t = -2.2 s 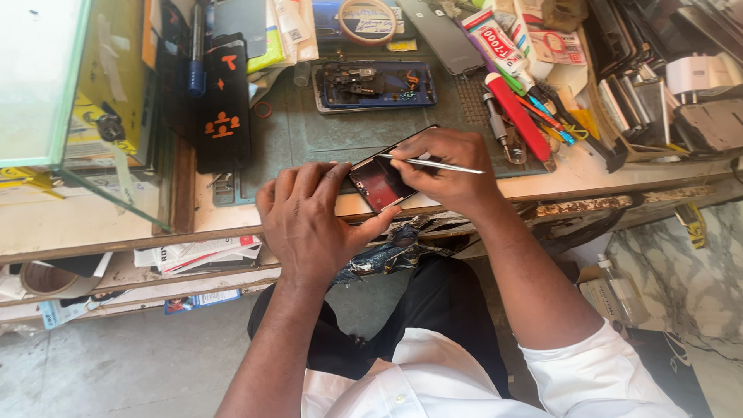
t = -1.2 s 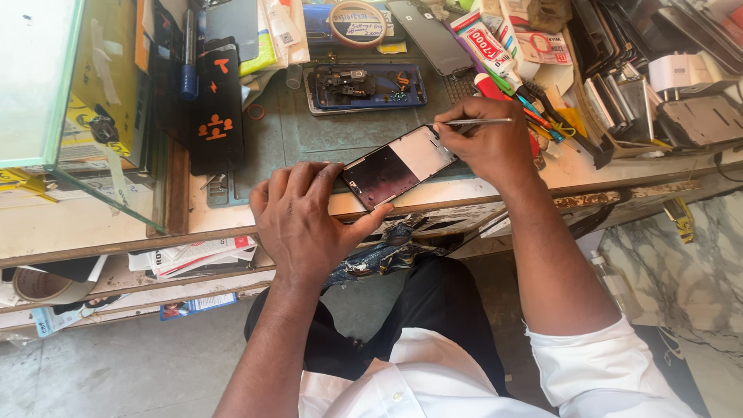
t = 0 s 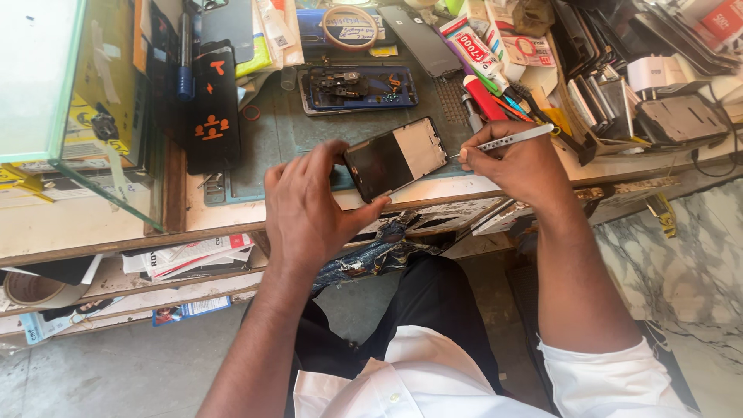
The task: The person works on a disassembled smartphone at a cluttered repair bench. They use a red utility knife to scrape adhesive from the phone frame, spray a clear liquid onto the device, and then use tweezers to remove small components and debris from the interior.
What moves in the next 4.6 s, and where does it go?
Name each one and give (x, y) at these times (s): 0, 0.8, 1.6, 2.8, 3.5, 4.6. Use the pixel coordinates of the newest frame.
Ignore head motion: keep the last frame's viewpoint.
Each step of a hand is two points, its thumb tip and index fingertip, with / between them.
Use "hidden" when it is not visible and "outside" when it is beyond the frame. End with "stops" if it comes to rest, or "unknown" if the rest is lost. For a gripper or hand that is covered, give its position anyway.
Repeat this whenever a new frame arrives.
thin metal scalpel: (503, 140) (496, 168) (427, 181) (401, 199) (490, 207) (527, 210)
left hand: (383, 203)/(343, 146) (363, 192)/(352, 127) (341, 174)/(349, 120) (340, 166)/(349, 119) (338, 166)/(344, 117) (343, 171)/(343, 121)
right hand: (463, 152)/(467, 150) (457, 171)/(460, 166) (387, 186)/(388, 177) (363, 192)/(367, 183) (452, 188)/(456, 179) (490, 189)/(502, 185)

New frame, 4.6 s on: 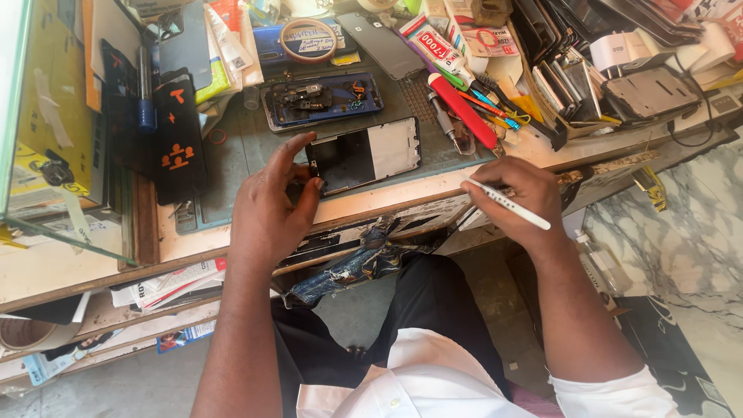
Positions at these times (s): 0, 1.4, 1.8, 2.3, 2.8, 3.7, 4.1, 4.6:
black and silver phone frame: (363, 156) (355, 156) (355, 155) (358, 155) (358, 150) (354, 233) (358, 229) (363, 260)
thin metal scalpel: (504, 201) (427, 144) stops
black cleaning brush: (511, 107) hidden hidden (515, 106) (561, 43) (461, 217) (452, 212) (375, 238)
left hand: (316, 182)/(310, 133) (309, 180)/(299, 133) (311, 179)/(302, 132) (314, 179)/(301, 126) (322, 167)/(301, 131) (301, 260)/(309, 242) (314, 248)/(323, 236) (327, 253)/(344, 249)
right hand: (468, 183)/(479, 178) (464, 126)/(472, 102) (482, 66)/(481, 54) (501, 103)/(509, 95) (562, 12)/(571, 13) (447, 218)/(456, 205) (443, 212)/(445, 200) (376, 242)/(365, 232)

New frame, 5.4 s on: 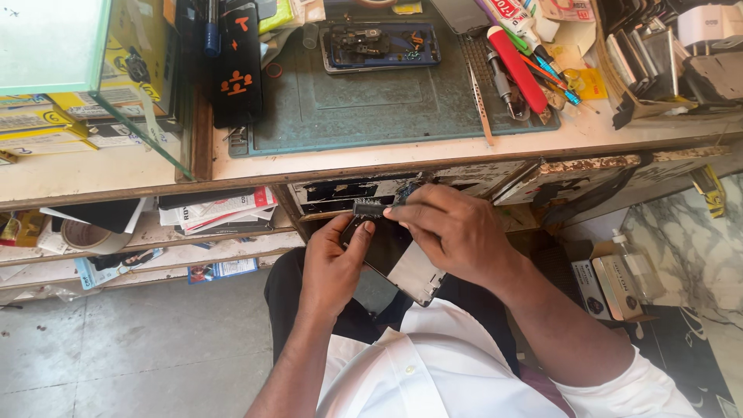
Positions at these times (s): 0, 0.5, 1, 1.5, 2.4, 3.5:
black and silver phone frame: (396, 258) (397, 255) (395, 249) (379, 241) (356, 220) (378, 124)
black cleaning brush: (403, 214) (431, 194) (424, 207) (435, 217) (460, 218) (459, 179)
left hand: (370, 224)/(375, 222) (372, 224)/(377, 223) (371, 216)/(373, 214) (355, 209)/(356, 204) (320, 188)/(324, 177) (353, 85)/(352, 86)
right hand: (409, 222)/(396, 211) (427, 206)/(417, 194) (434, 218)/(415, 206) (450, 229)/(431, 215) (468, 227)/(452, 213) (460, 188)/(447, 171)

